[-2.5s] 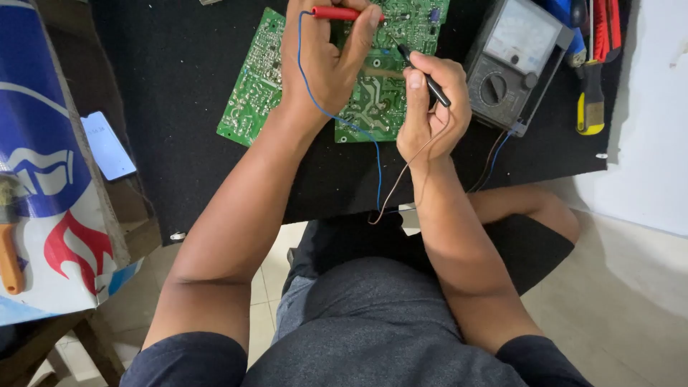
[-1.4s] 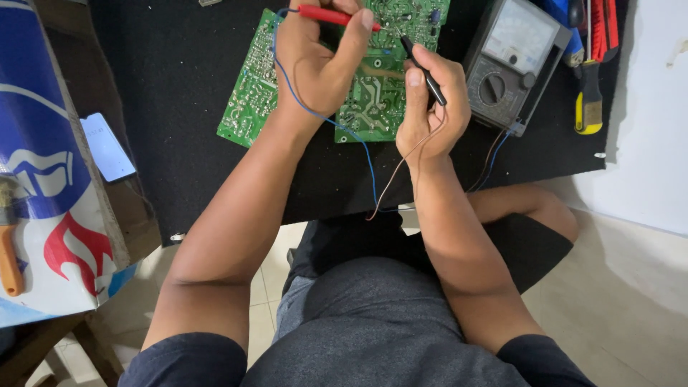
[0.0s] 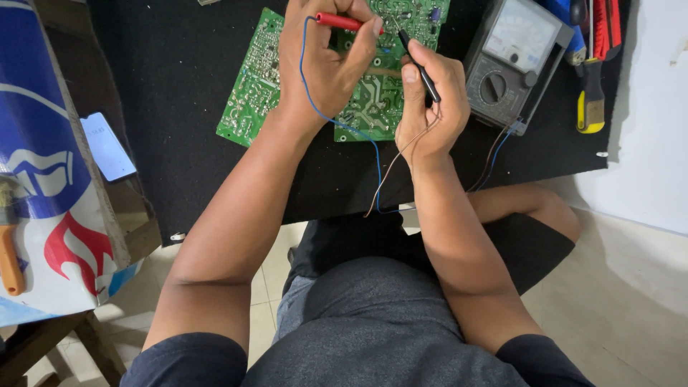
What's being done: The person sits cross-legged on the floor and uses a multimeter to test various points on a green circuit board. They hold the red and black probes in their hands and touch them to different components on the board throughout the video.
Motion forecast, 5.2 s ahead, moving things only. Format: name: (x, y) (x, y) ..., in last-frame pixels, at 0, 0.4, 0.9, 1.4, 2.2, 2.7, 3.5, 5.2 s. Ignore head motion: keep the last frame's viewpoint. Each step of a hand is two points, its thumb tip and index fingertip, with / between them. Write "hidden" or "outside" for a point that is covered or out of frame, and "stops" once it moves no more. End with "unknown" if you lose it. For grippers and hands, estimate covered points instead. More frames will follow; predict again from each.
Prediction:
red multimeter probe: (347, 24) (347, 23) (346, 23) (349, 20) (341, 20) (362, 24) (355, 31) hidden
black multimeter probe: (419, 67) (420, 66) (421, 67) (430, 75) stops
left hand: (375, 18)/(365, 31) (374, 21)/(365, 27) (375, 20)/(365, 29) (379, 17)/(371, 22) (367, 27)/(367, 25) (385, 26)/(383, 16) (375, 40)/(377, 33) unknown
right hand: (411, 72)/(412, 48) (410, 72)/(413, 48) (414, 71)/(415, 49) (424, 78)/(424, 58) stops

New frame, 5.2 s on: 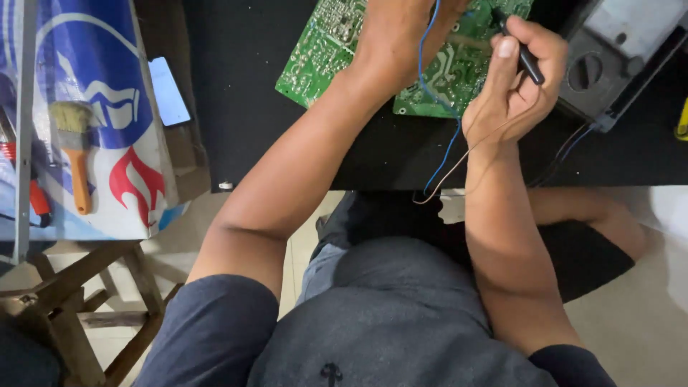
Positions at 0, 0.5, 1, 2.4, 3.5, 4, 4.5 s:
black multimeter probe: (517, 47) (516, 51) (517, 50) (444, 70) (550, 58) (532, 80) (524, 76)
right hand: (512, 47)/(515, 29) (510, 49)/(513, 31) (512, 48)/(513, 27) (441, 46)/(438, 27) (539, 63)/(555, 37) (523, 62)/(531, 53) (513, 75)/(521, 55)

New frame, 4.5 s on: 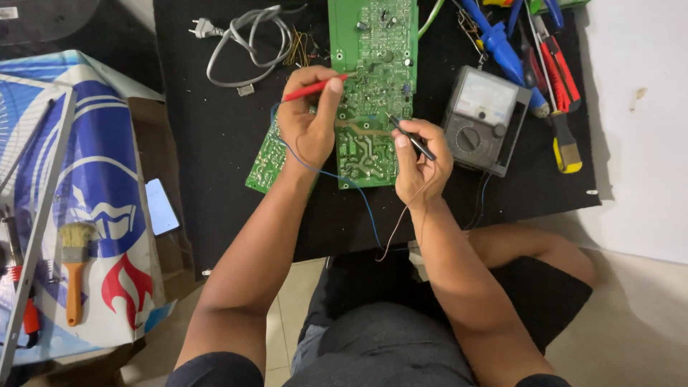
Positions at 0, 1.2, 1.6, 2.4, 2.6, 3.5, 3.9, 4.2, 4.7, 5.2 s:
black multimeter probe: (412, 139) (391, 136) (389, 136) (388, 131) (388, 131) (385, 129) stops
right hand: (403, 139)/(406, 126) (389, 144)/(382, 127) (386, 142)/(379, 127) (385, 139)/(381, 121) (382, 139)/(380, 120) stops

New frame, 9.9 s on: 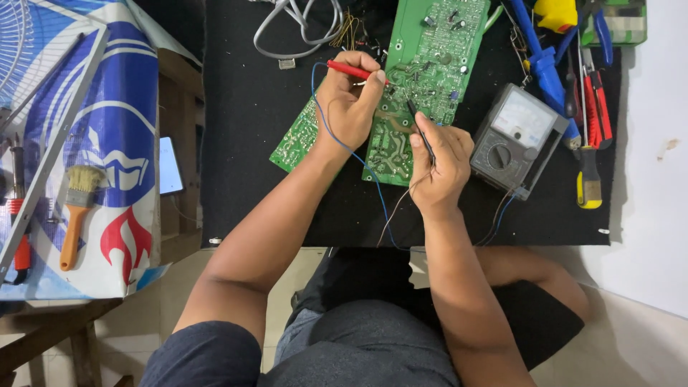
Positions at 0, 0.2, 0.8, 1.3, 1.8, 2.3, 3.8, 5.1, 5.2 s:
black multimeter probe: (421, 130) (420, 131) (422, 132) (421, 132) (423, 132) (423, 131) (428, 139) (433, 135) (437, 137)
right hand: (416, 138)/(420, 118) (415, 138)/(418, 118) (416, 138)/(418, 118) (416, 138)/(419, 118) (417, 137)/(419, 117) (417, 138)/(419, 117) (427, 147)/(422, 130) (431, 144)/(429, 128) (433, 143)/(431, 126)

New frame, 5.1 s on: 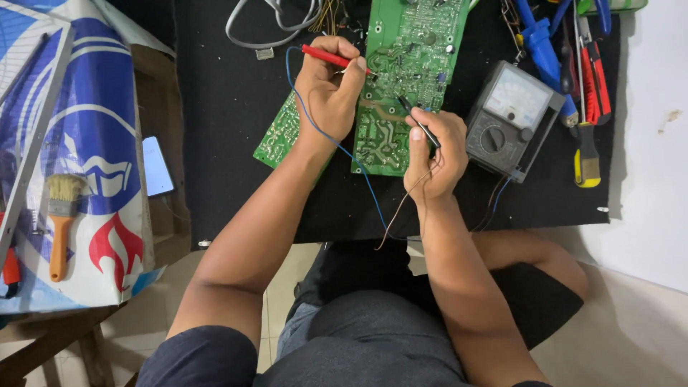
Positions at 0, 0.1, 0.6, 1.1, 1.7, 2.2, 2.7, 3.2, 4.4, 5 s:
right hand: (419, 132)/(416, 114) (421, 130)/(418, 113) (414, 128)/(411, 110) (408, 126)/(406, 106) (404, 127)/(405, 106) (404, 128)/(404, 106) (408, 130)/(404, 111) (411, 130)/(407, 110) stops

